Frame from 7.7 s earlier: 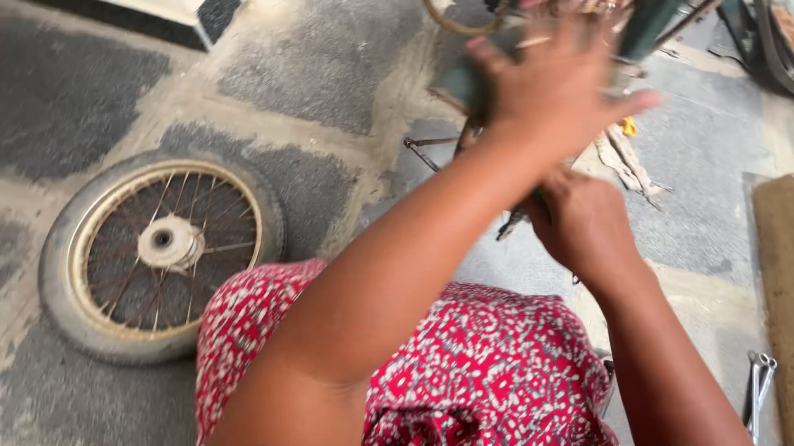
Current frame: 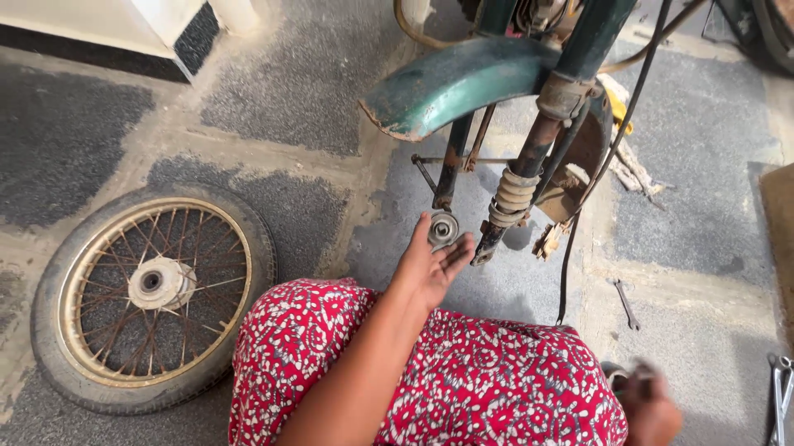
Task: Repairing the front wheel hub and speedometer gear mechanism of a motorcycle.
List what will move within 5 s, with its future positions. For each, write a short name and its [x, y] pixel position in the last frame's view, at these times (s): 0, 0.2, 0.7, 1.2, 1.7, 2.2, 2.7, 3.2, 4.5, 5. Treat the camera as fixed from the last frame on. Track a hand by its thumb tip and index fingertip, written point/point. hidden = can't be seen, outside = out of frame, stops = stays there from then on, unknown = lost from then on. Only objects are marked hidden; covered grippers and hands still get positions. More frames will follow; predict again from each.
grey ring-shaped speedometer gear housing: [442, 232] [450, 225] [481, 186] [482, 201] [479, 201] [482, 201] [488, 199] [488, 197] [484, 202] [485, 204]
round metal speedometer gear with flange: [443, 229] [451, 224] [486, 186] [492, 203] [521, 201] [544, 193] [549, 189] [548, 188] [539, 191] [533, 193]
green-handled screwdriver: [644, 387] [747, 344] [652, 290] [538, 224] [566, 233] [561, 257] [558, 256] [561, 256] [556, 258] [553, 260]
left hand: [421, 215]/[456, 235] [428, 204]/[465, 229] [464, 167]/[494, 192] [466, 182]/[479, 206] [458, 186]/[482, 205] [458, 188]/[484, 206] [463, 191]/[489, 201] [460, 192]/[488, 203] [502, 225]/[462, 179] [504, 230]/[476, 184]
right hand: [663, 404]/[660, 401] [738, 320]/[739, 308] [489, 201]/[499, 181] [500, 216]/[514, 197] [529, 213]/[534, 199] [560, 197]/[548, 193] [564, 194]/[551, 189] [563, 195]/[553, 189] [556, 197]/[546, 190] [552, 198]/[542, 191]

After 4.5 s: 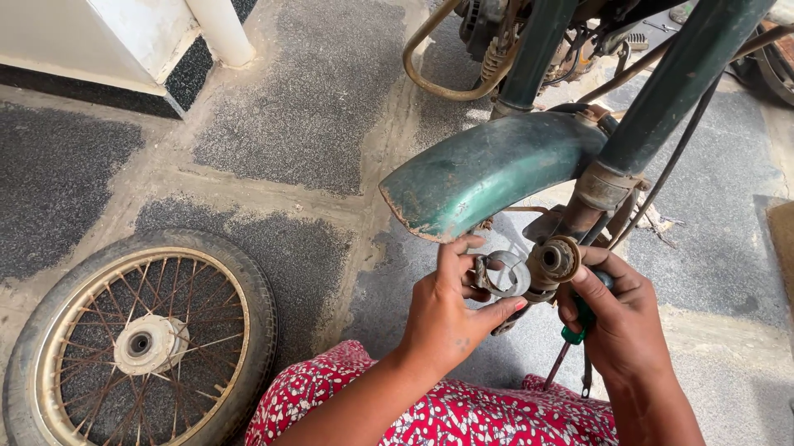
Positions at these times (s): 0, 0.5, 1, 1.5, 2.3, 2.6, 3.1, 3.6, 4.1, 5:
grey ring-shaped speedometer gear housing: [502, 274] [503, 274] [504, 268] [507, 268] [474, 287] [478, 290] [482, 296] stops
round metal speedometer gear with flange: [556, 259] [550, 259] [551, 259] [530, 269] [517, 271] [519, 281] [522, 294] stops
green-handled screwdriver: [574, 330] [571, 330] [570, 330] [560, 330] [563, 308] [563, 308] [570, 312] stops
left hand: [521, 299]/[480, 248] [522, 303]/[494, 253] [524, 297]/[490, 255] [509, 283]/[506, 259] [513, 286]/[508, 263] [518, 298]/[507, 268] [521, 320]/[510, 283] [522, 321]/[512, 279] stops
right hand: [573, 267]/[563, 257] [569, 268]/[559, 258] [568, 266]/[557, 257] [541, 278]/[531, 266] [531, 284]/[530, 267] [517, 313]/[527, 253] [520, 328]/[525, 278] [522, 327]/[529, 278] [523, 325]/[526, 273] [516, 328]/[523, 275]

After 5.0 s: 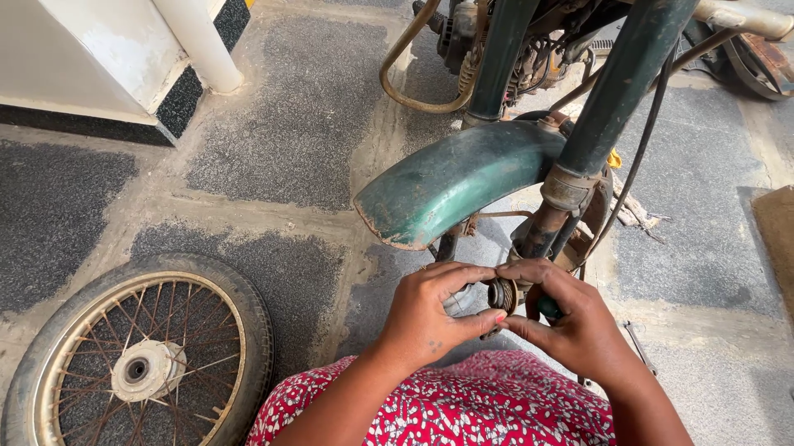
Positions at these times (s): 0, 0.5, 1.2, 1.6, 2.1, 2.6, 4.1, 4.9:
grey ring-shaped speedometer gear housing: [462, 299] [469, 302] [469, 305] [468, 306] [455, 297] [459, 299] [464, 292] [480, 288]
left hand: [500, 318]/[494, 273] [502, 320]/[495, 274] [504, 325]/[498, 276] [499, 326]/[497, 278] [497, 311]/[493, 271] [500, 314]/[495, 276] [436, 254]/[472, 264] [471, 273]/[494, 261]
right hand: [501, 324]/[504, 271] [511, 326]/[508, 275] [509, 329]/[517, 282] [511, 329]/[511, 280] [512, 321]/[513, 272] [503, 322]/[508, 277] [514, 306]/[515, 284] [499, 305]/[506, 285]

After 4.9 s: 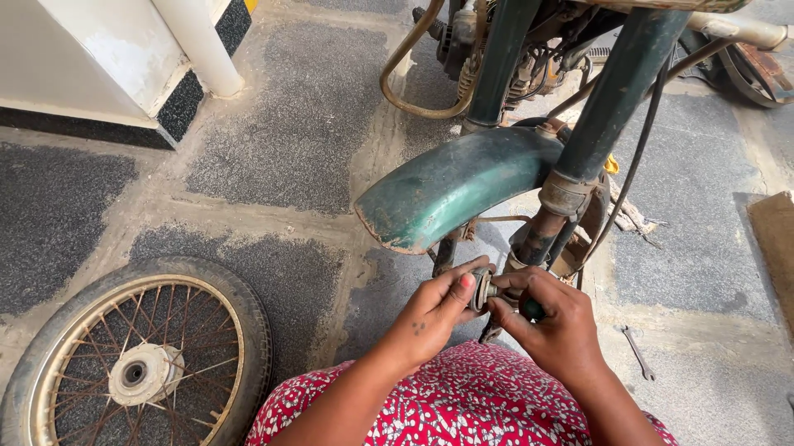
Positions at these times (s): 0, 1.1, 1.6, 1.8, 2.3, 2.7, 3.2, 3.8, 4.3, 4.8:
grey ring-shaped speedometer gear housing: [475, 289] [480, 284] [469, 276] [471, 298] [459, 296] [458, 297] [462, 300] [462, 304] stops
round metal speedometer gear with flange: [486, 290] [490, 285] [498, 284] [500, 283] [495, 289] [496, 294] [499, 299] stops
green-handled screwdriver: [532, 308] [535, 312] [550, 306] [555, 308] [550, 312] [548, 314] [547, 313] [542, 311] [542, 313] [546, 319]
left hand: [466, 274]/[489, 263] [476, 277]/[491, 260] [475, 280]/[481, 254] [486, 291]/[487, 270] [490, 304]/[494, 274] [494, 311]/[498, 282] [496, 313]/[496, 285] [505, 319]/[494, 275] [504, 324]/[488, 271] [495, 327]/[487, 277]
right hand: [493, 305]/[500, 285] [494, 306]/[501, 285] [510, 299]/[517, 279] [513, 297]/[518, 275] [500, 313]/[510, 266] [498, 324]/[503, 271] [500, 326]/[505, 276] [504, 325]/[510, 279] [499, 324]/[505, 279] [498, 329]/[500, 284]

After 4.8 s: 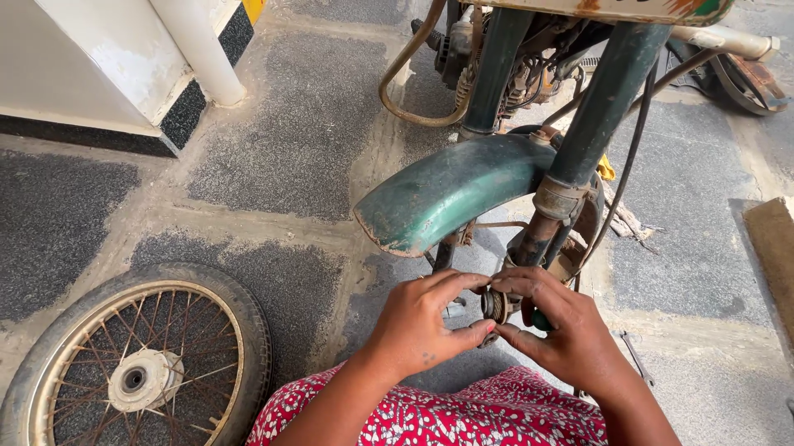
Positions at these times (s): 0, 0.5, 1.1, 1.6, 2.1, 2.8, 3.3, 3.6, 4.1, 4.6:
green-handled screwdriver: [542, 320] [535, 320] [543, 323] [537, 316] [535, 318] [525, 321] [533, 319] [525, 320] [526, 321] [532, 319]
left hand: [493, 327]/[485, 278] [485, 335]/[473, 295] [485, 335]/[474, 297] [488, 317]/[473, 285] [484, 315]/[471, 281] [480, 313]/[473, 298] [486, 323]/[465, 291] [487, 323]/[464, 293] [478, 314]/[472, 294] [471, 308]/[466, 281]
right hand: [496, 329]/[497, 285] [494, 341]/[491, 292] [496, 343]/[489, 288] [491, 331]/[490, 280] [489, 332]/[490, 280] [485, 332]/[484, 281] stops

